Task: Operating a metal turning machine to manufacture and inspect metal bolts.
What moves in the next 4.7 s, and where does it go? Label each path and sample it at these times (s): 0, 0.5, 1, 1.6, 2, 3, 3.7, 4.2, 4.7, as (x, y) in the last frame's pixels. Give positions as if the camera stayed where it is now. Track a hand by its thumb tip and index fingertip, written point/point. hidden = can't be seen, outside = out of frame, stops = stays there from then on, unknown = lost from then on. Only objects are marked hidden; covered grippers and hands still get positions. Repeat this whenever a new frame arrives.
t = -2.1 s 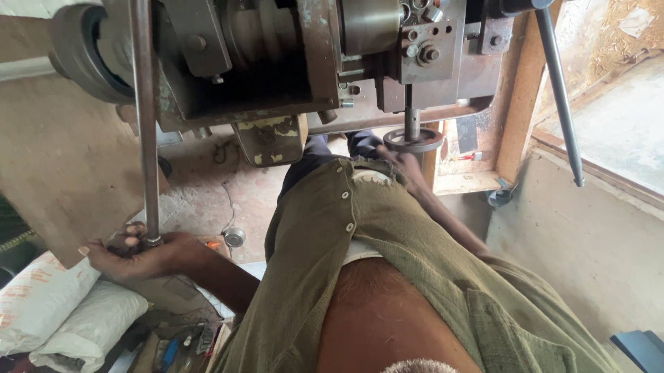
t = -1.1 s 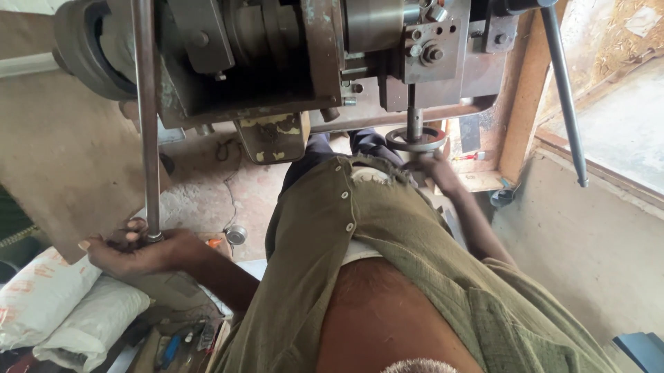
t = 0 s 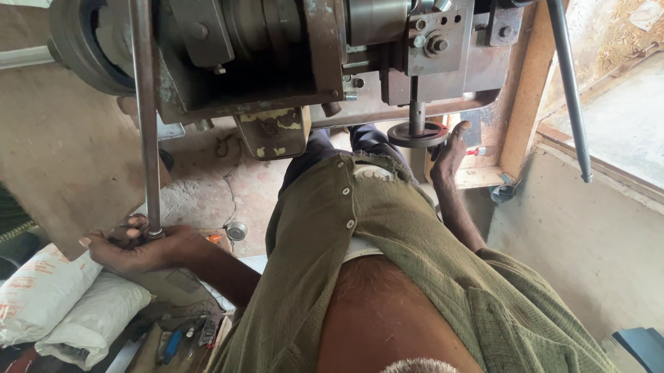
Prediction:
long steel lever: (147, 116) (146, 117) (165, 120) (150, 116) (149, 114) (152, 114) (157, 119) (147, 115) (148, 115)
left hand: (97, 246)/(100, 226) (122, 223)/(88, 240) (152, 228)/(119, 245) (124, 226)/(88, 241) (124, 225)/(87, 242) (129, 223)/(94, 241) (144, 226)/(111, 250) (126, 223)/(91, 244) (118, 240)/(90, 238)
right hand: (469, 126)/(438, 142) (396, 136)/(395, 136) (406, 137)/(400, 138) (410, 142)/(408, 135) (460, 127)/(435, 143) (406, 135)/(398, 143) (408, 139)/(402, 142) (402, 142)/(401, 142) (468, 127)/(438, 140)

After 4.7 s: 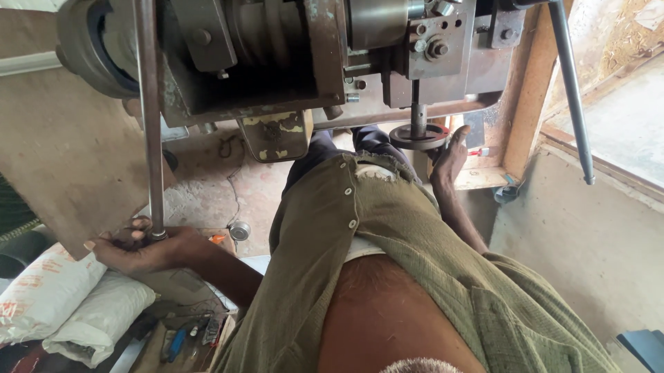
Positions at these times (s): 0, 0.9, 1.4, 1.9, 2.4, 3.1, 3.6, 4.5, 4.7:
long steel lever: (151, 117) (149, 115) (165, 115) (151, 115) (152, 119) stops
left hand: (121, 240)/(94, 238) (96, 246)/(112, 230) (150, 221)/(114, 241) (97, 247)/(111, 235) (102, 251)/(103, 233) (127, 231)/(100, 239) (134, 226)/(102, 247) (126, 226)/(92, 246) (126, 229)/(91, 243)
right hand: (469, 129)/(440, 142) (412, 139)/(407, 140) (414, 135)/(406, 131) (415, 140)/(409, 137) (463, 130)/(434, 140) (419, 140)/(412, 149) (418, 156)/(411, 156) (408, 147)/(401, 140) (454, 134)/(429, 137)

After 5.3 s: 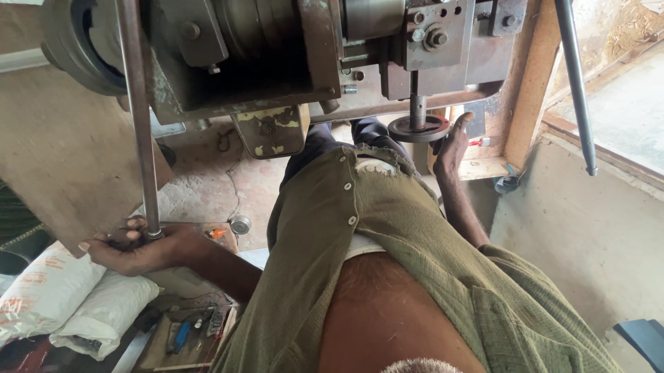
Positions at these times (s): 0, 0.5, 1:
left hand: (123, 226)/(90, 241) (132, 219)/(95, 243) (144, 223)/(109, 249)
right hand: (472, 120)/(435, 131) (415, 128)/(411, 133) (411, 133)/(407, 129)

